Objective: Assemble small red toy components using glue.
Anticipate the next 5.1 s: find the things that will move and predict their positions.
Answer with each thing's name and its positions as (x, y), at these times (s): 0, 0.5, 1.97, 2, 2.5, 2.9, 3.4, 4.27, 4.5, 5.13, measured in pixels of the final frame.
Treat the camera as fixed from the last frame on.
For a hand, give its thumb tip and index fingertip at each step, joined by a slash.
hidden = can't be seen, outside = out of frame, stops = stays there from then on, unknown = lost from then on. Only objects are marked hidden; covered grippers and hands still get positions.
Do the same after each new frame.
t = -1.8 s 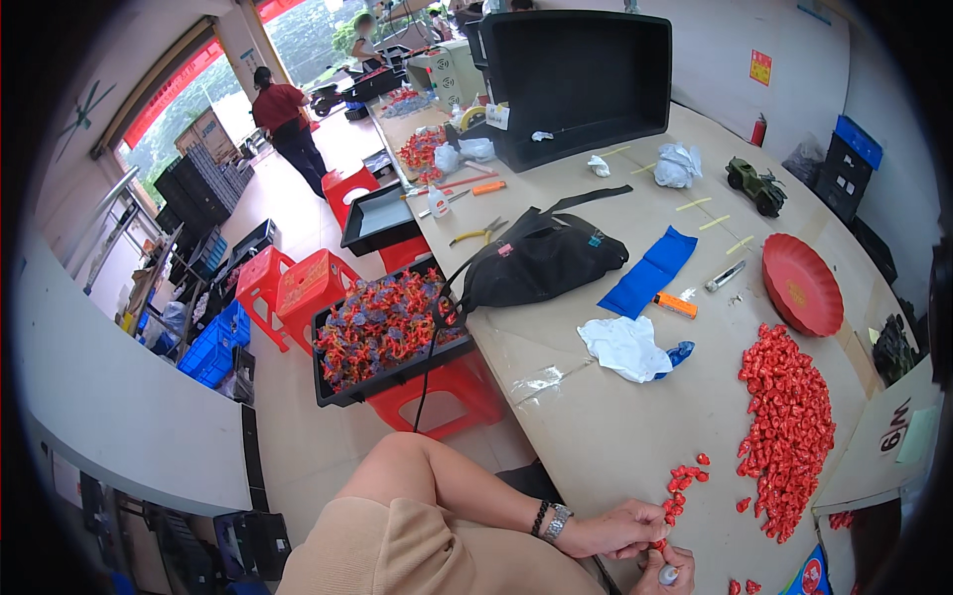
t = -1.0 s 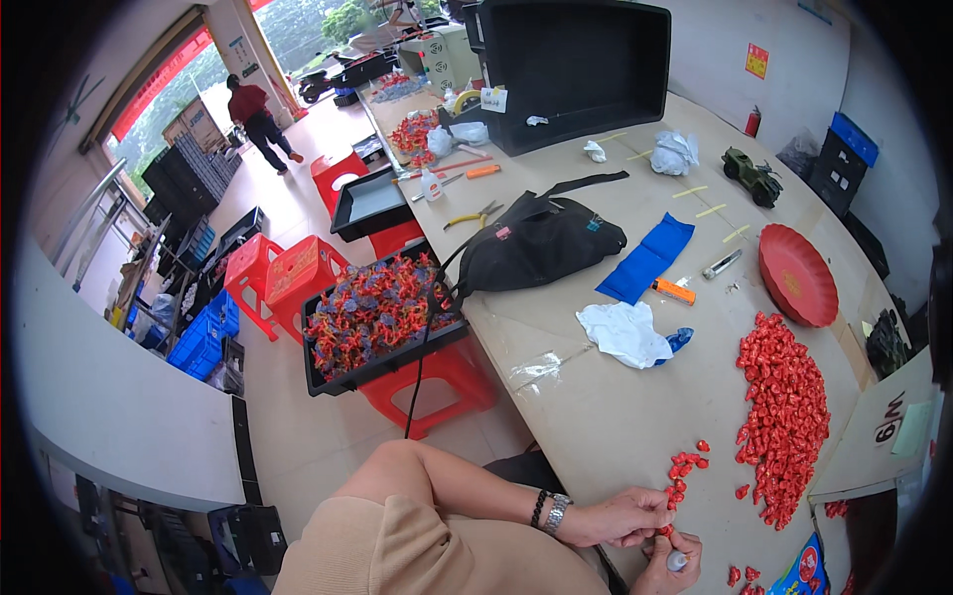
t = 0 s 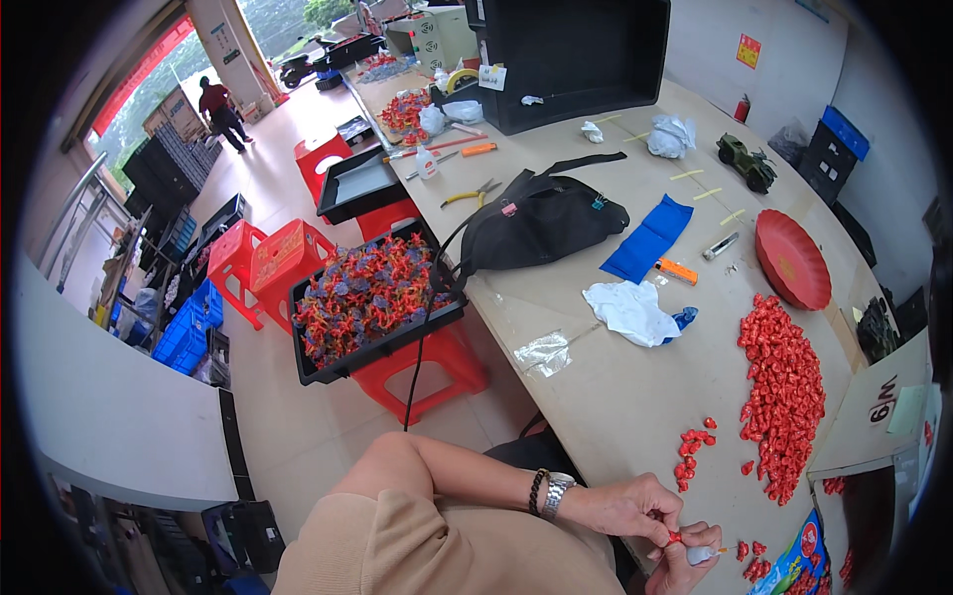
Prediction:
white glue bottle with needle tip: (700, 555) (701, 568) (761, 557) (761, 557) (682, 543) (694, 536) (711, 535) (702, 517) stops
small red toy piece: (675, 537) (676, 549) (748, 532) stops
small red toy piece: hidden hidden (644, 490) (646, 491) (664, 501) (687, 504) (685, 491) (676, 474) stops
left hand: (667, 540)/(661, 537) (667, 553)/(659, 548) (689, 433)/(692, 470) (690, 433)/(695, 472) (699, 441)/(710, 484) (704, 456)/(711, 489) (686, 480)/(689, 489) (670, 460)/(676, 481) stops
right hand: (671, 540)/(689, 539) (670, 548)/(687, 549) (748, 540)/(754, 539) (749, 544)/(756, 542) (666, 520)/(681, 509) (683, 515)/(698, 499) (694, 522)/(725, 502) (698, 523)/(718, 509) stops

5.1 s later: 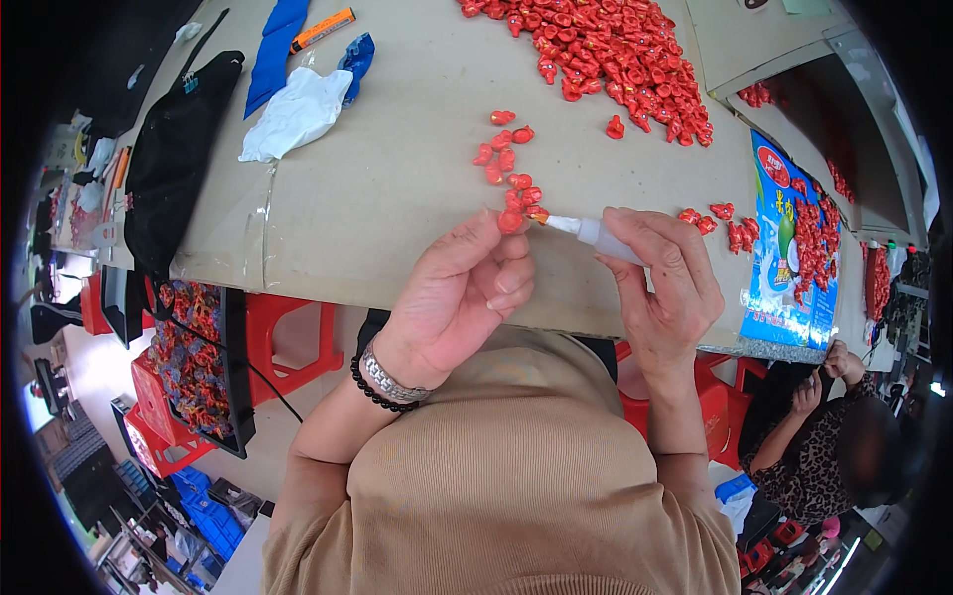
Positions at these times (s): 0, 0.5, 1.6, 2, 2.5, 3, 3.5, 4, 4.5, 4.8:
white glue bottle with needle tip: (606, 238) (607, 239) (600, 245) (605, 241) (605, 238) (603, 240) (593, 241) (624, 206) (566, 223) (595, 225)
small red toy piece: (511, 222) (508, 221) (499, 209) (502, 214) (503, 220) (497, 219) (508, 227) (485, 210) (449, 195) (469, 203)
small red toy piece: (536, 213) (536, 213) (536, 213) (536, 213) (536, 213) (536, 213) (536, 213) (536, 213) (550, 212) (559, 212)
left hand: (484, 211)/(517, 226) (483, 210)/(513, 224) (479, 201)/(503, 203) (473, 202)/(505, 213) (469, 204)/(511, 225) (459, 201)/(505, 229) (470, 204)/(512, 239) (447, 193)/(490, 219) (411, 182)/(459, 204) (432, 187)/(477, 211)
right hand: (608, 248)/(618, 215) (610, 249)/(621, 217) (613, 254)/(616, 224) (607, 251)/(618, 218) (603, 250)/(617, 215) (599, 252)/(614, 215) (604, 246)/(605, 216) (604, 222)/(614, 184) (550, 224)/(558, 202) (569, 220)/(572, 207)

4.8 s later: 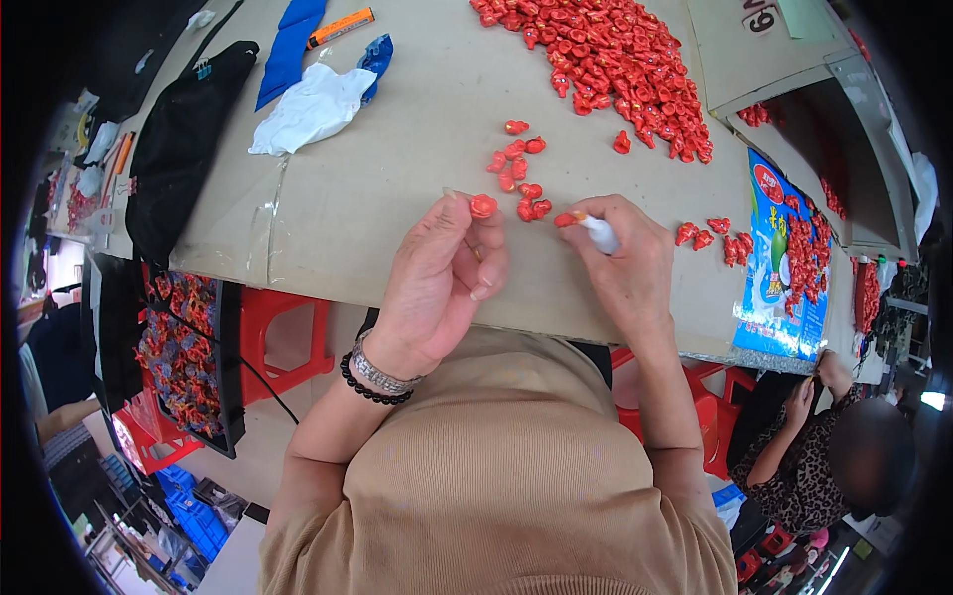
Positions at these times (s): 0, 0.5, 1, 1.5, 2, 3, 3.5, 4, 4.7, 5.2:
white glue bottle with needle tip: (600, 234) (618, 255) (613, 268) (602, 281) (618, 254) (627, 271) (625, 281) (611, 290) (716, 265) (721, 260)
small red toy piece: (482, 207) (520, 235) (533, 250) (532, 260) (542, 248) hidden hidden (549, 279) (671, 233) (687, 218)
small red toy piece: (564, 220) (555, 242) (549, 251) (543, 257) (555, 243) hidden hidden (562, 276) (683, 239) (699, 230)
left hand: (447, 189)/(489, 215) (493, 204)/(516, 246) (517, 223)/(513, 263) (516, 231)/(510, 270) (525, 232)/(528, 266) (565, 278)/(535, 277) (577, 290)/(540, 283) (562, 294)/(531, 288) (538, 181)/(496, 152) (610, 149)/(573, 70)
right hand: (575, 229)/(579, 215) (570, 251)/(570, 230) (564, 249)/(571, 237) (550, 258)/(562, 250) (560, 251)/(567, 233) (573, 279)/(587, 268) (574, 283)/(587, 274) (553, 289)/(572, 276) (676, 252)/(686, 242) (699, 241)/(712, 229)

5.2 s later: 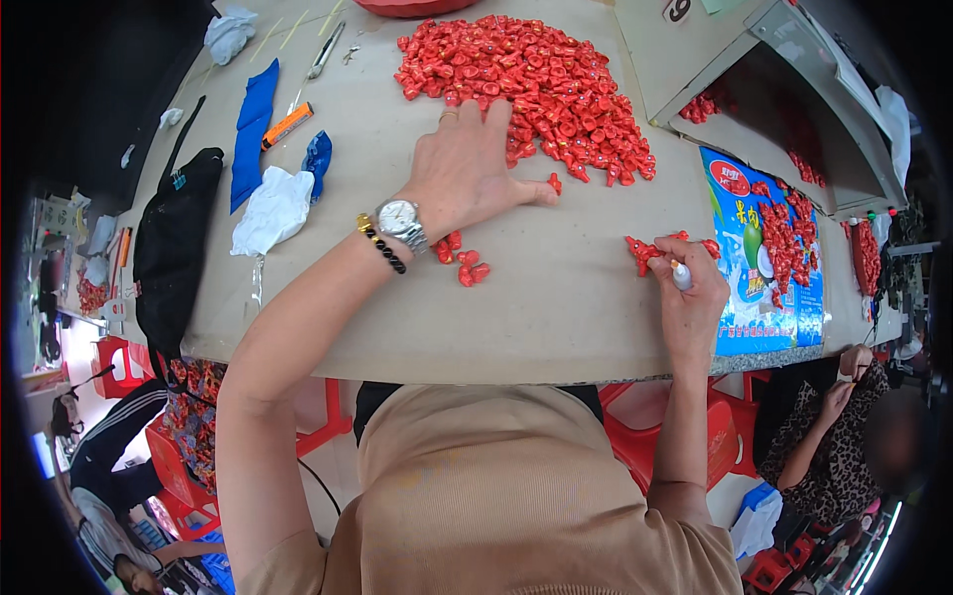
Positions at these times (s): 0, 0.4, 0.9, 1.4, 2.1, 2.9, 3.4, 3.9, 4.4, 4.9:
white glue bottle with needle tip: (681, 275) (693, 274) (697, 278) (707, 290) (657, 287) (554, 276) (569, 298) (556, 320) (539, 325) (532, 324)
handful of red toy pieces: hidden hidden hidden hidden (431, 209) (424, 352) (430, 351) (434, 361) stops
small red toy piece: hidden hidden hidden hidden hidden (439, 291) (448, 288) (452, 305) stops
left hand: (544, 193)/(494, 123) (562, 182)/(516, 122) (565, 162)/(532, 132) (546, 134)/(527, 122) (435, 137)/(459, 146) (409, 284)/(446, 275) (422, 290)/(457, 273) (431, 299)/(454, 303) (427, 293)/(456, 303) (427, 293)/(460, 312)
right hand: (655, 261)/(665, 246) (665, 256)/(674, 242) (669, 255)/(677, 244) (677, 262)/(685, 254) (608, 276)/(617, 254) (532, 300)/(538, 245) (551, 308)/(577, 276) (557, 329)/(570, 306) (532, 338)/(551, 317) (522, 343)/(545, 317)

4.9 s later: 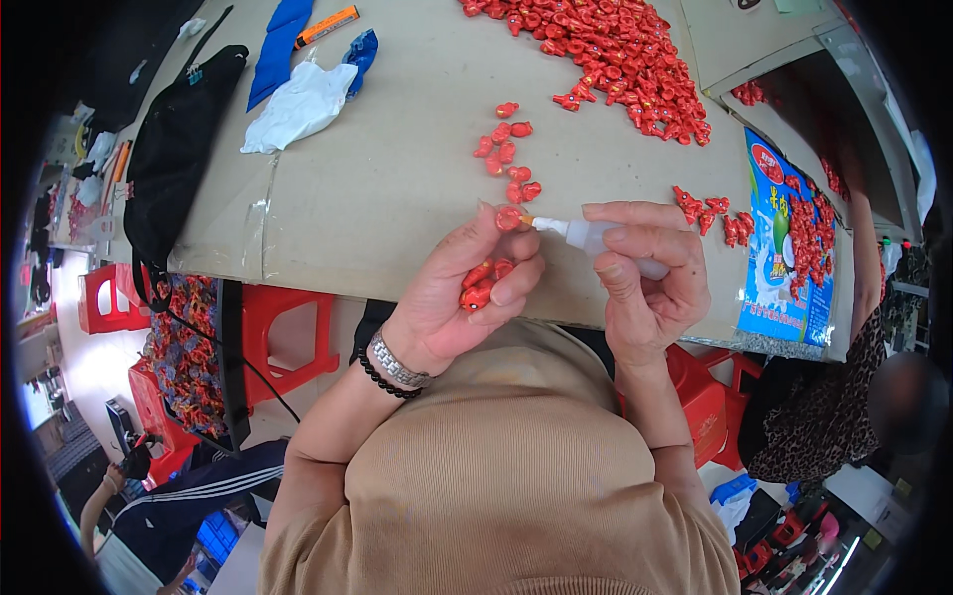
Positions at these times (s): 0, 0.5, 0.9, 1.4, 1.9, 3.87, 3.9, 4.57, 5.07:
left hand: (478, 203)/(515, 227) (484, 210)/(510, 224) (488, 213)/(512, 228) (488, 209)/(506, 199) (491, 210)/(502, 199) (474, 213)/(495, 212) (474, 212)/(495, 212) (493, 220)/(506, 213) (489, 214)/(504, 209)
right hand: (595, 261)/(620, 238) (611, 253)/(635, 237) (601, 253)/(627, 234) (621, 258)/(641, 243) (614, 264)/(639, 246) (625, 227)/(639, 218) (627, 226)/(640, 218) (619, 230)/(635, 221) (631, 235)/(639, 222)

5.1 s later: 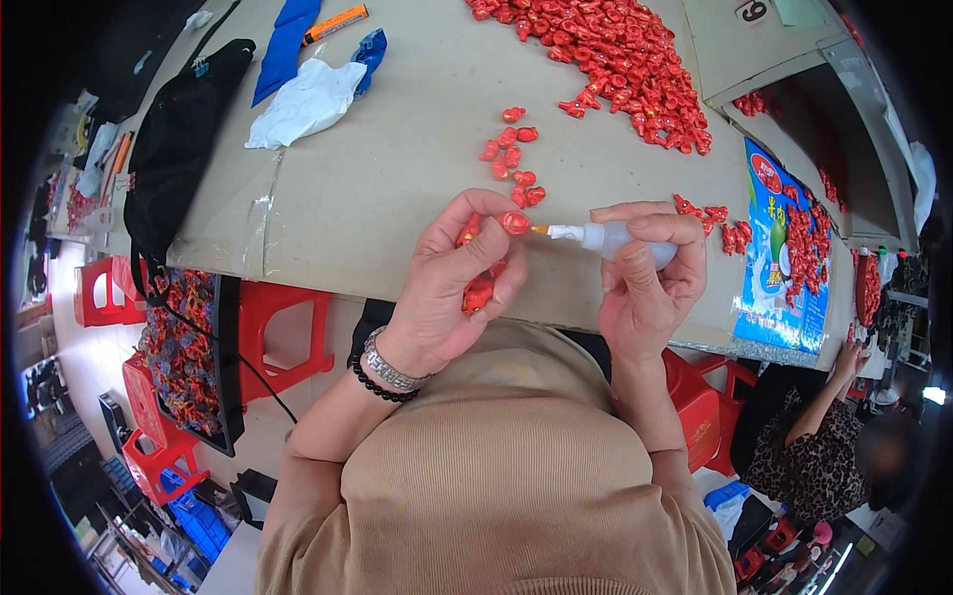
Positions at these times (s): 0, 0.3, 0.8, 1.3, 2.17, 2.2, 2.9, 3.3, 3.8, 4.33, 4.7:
white glue bottle with needle tip: (616, 241) (613, 241) (643, 217) (630, 189) (646, 205) (646, 205) (644, 226) (633, 237) (631, 255) (642, 240) (638, 260)
handful of red toy pieces: (479, 289) (478, 289) (474, 280) (424, 253) (469, 267) (472, 270) (500, 259) (500, 251) (502, 256) (504, 248) (494, 243)
small red toy piece: (515, 223) (514, 222) (506, 216) (449, 183) (509, 202) (510, 206) (555, 235) (558, 246) (558, 255) (560, 231) (553, 225)
small red toy piece: (535, 195) (535, 195) (535, 195) (535, 195) (589, 207) (589, 208) (580, 233) (573, 242) (573, 253) (588, 229) (578, 223)
left hand: (496, 217)/(511, 213) (494, 215)/(512, 211) (481, 210)/(502, 209) (421, 184)/(449, 184) (479, 198)/(501, 200) (483, 201)/(505, 202) (539, 229)/(546, 227) (546, 243)/(545, 242) (554, 253)/(547, 255) (557, 241)/(548, 225) (551, 237)/(542, 207)
right hand: (635, 242)/(643, 229) (630, 242)/(637, 229) (655, 222)/(659, 201) (581, 195)/(601, 162) (596, 209)/(597, 195) (596, 209)/(596, 194) (582, 234)/(595, 219) (564, 244)/(582, 232) (565, 257)/(586, 249) (578, 242)/(600, 220) (570, 242)/(590, 228)

